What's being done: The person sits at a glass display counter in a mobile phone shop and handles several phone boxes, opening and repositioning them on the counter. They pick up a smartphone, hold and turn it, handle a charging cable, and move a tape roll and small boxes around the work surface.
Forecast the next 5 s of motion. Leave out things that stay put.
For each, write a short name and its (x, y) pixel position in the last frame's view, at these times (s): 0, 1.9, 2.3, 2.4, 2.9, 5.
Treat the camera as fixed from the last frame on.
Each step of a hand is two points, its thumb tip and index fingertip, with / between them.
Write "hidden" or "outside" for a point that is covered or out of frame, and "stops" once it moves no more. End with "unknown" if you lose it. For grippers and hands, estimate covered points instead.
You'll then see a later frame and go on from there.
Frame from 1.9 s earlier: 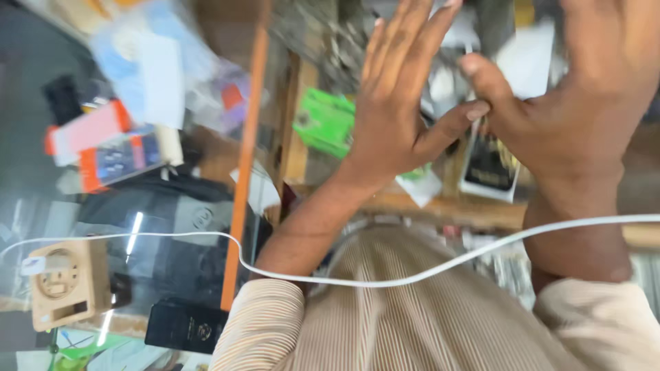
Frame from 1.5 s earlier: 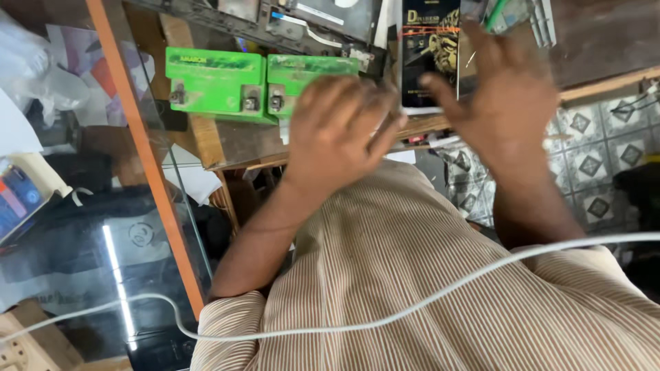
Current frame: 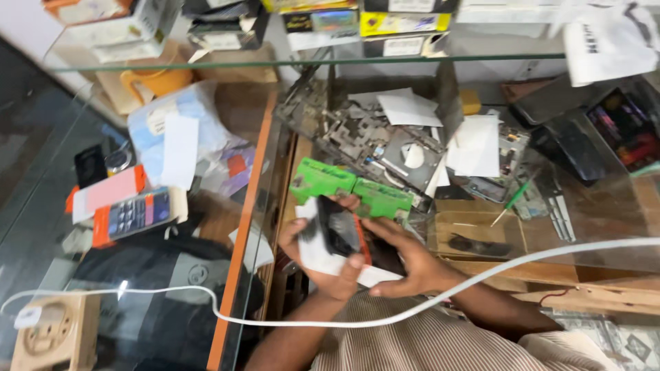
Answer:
small red box: hidden hidden (508, 178) (484, 182) (462, 208) hidden
right hand: (379, 292)/(370, 219) outside (523, 205)/(545, 192) (494, 214)/(502, 200) (451, 239)/(468, 214) (184, 241)/(186, 226)

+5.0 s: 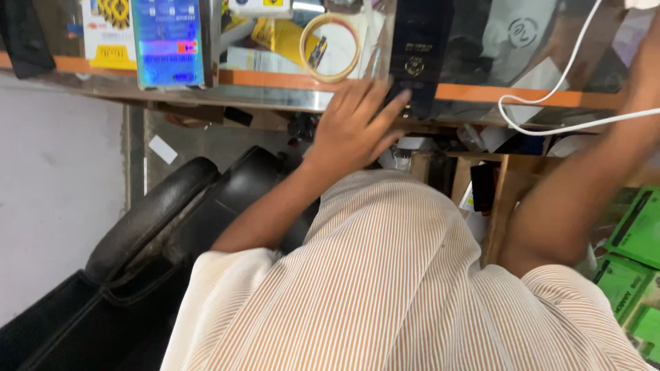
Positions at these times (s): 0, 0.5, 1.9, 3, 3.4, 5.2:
stack of black screen protectors with gold print: (418, 57) (422, 77) (443, 61) (569, 52) (486, 45) (521, 45)
left hand: (395, 136)/(400, 99) (392, 129)/(400, 112) (429, 78)/(454, 74) (567, 6)/(558, 30) (478, 37)/(467, 6) unknown
right hand: (609, 13)/(628, 8) (418, 132)/(411, 137) (558, 66)/(577, 21) (644, 55)/(642, 52) (496, 78)/(519, 50) unknown

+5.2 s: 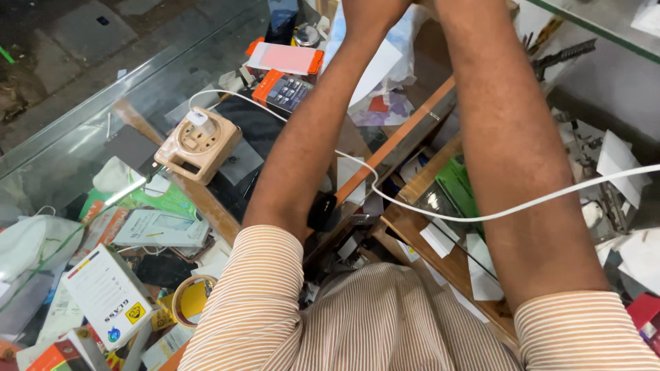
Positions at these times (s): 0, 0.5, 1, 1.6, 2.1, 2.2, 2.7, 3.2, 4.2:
stack of black screen protectors with gold print: (321, 210) (321, 210) (321, 210) (321, 210) (321, 210) (282, 205) (311, 216) (354, 281) (326, 274)
white GLASS screen protector box: hidden hidden (155, 235) (213, 245) (243, 243) (238, 244) (233, 242) (219, 246) (219, 246)

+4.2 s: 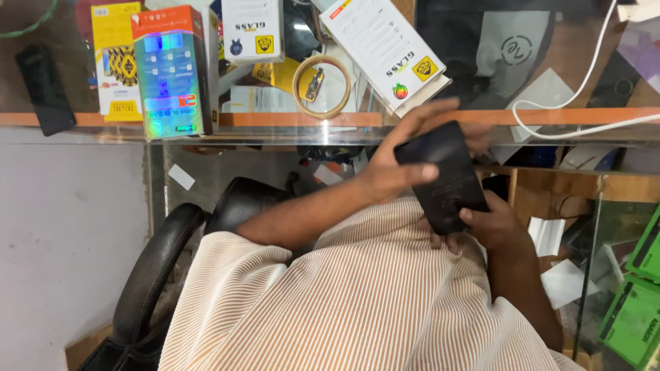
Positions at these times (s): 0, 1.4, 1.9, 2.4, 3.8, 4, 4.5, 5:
stack of black screen protectors with gold print: (443, 175) (474, 127) (444, 129) hidden hidden hidden hidden hidden
white GLASS screen protector box: (384, 52) (393, 60) (391, 60) (396, 59) (393, 57) (393, 53) (482, 26) (477, 45)
left hand: (437, 174)/(450, 120) (413, 101)/(412, 56) (382, 124)/(403, 67) (392, 125)/(412, 66) (397, 117)/(448, 66) (396, 114)/(455, 56) (495, 73)/outside (502, 90)/(489, 14)
right hand: (462, 207)/(441, 190) (478, 178)/(486, 146) (458, 172)/(460, 139) (406, 144)/(428, 97) (437, 119)/(444, 111) (428, 105)/(443, 97) (505, 65)/(532, 30) (521, 47)/(526, 30)

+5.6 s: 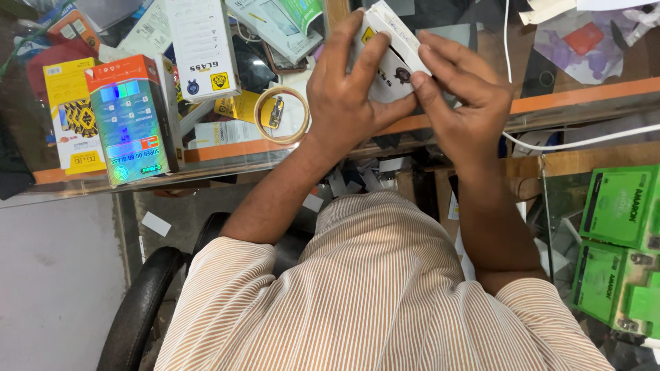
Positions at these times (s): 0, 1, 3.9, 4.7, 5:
white GLASS screen protector box: (392, 57) (336, 78) hidden hidden hidden
left hand: (413, 84)/(382, 34) (379, 105)/(324, 62) unknown
right hand: (415, 72)/(422, 43) (361, 160)/(392, 96) (458, 171)/(452, 161) (452, 172)/(446, 161) (448, 176)/(442, 164)

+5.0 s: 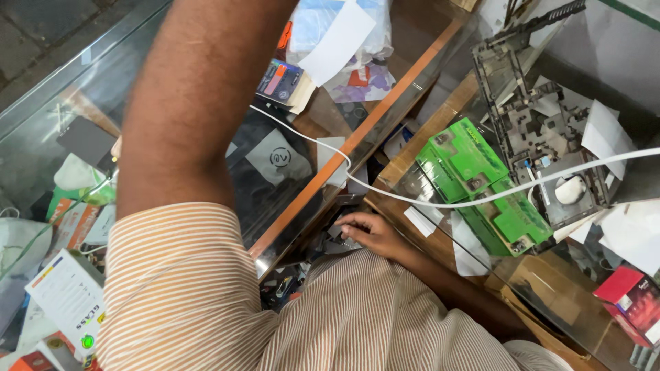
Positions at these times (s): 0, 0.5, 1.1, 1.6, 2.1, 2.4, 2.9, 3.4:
holographic box with orange top: outside outside outside outside (132, 327) (112, 340) (207, 210) (228, 210)
roll of tan tape: (172, 303) (172, 303) (172, 303) (172, 303) (164, 302) (161, 305) (157, 310) (152, 316)
right hand: (346, 231)/(338, 225) (341, 241)/(333, 235) (340, 279)/(332, 275) (173, 358)/(149, 357) (161, 292)/(148, 283) (168, 282)/(152, 270) (175, 206)/(169, 231) (214, 211)/(197, 185)

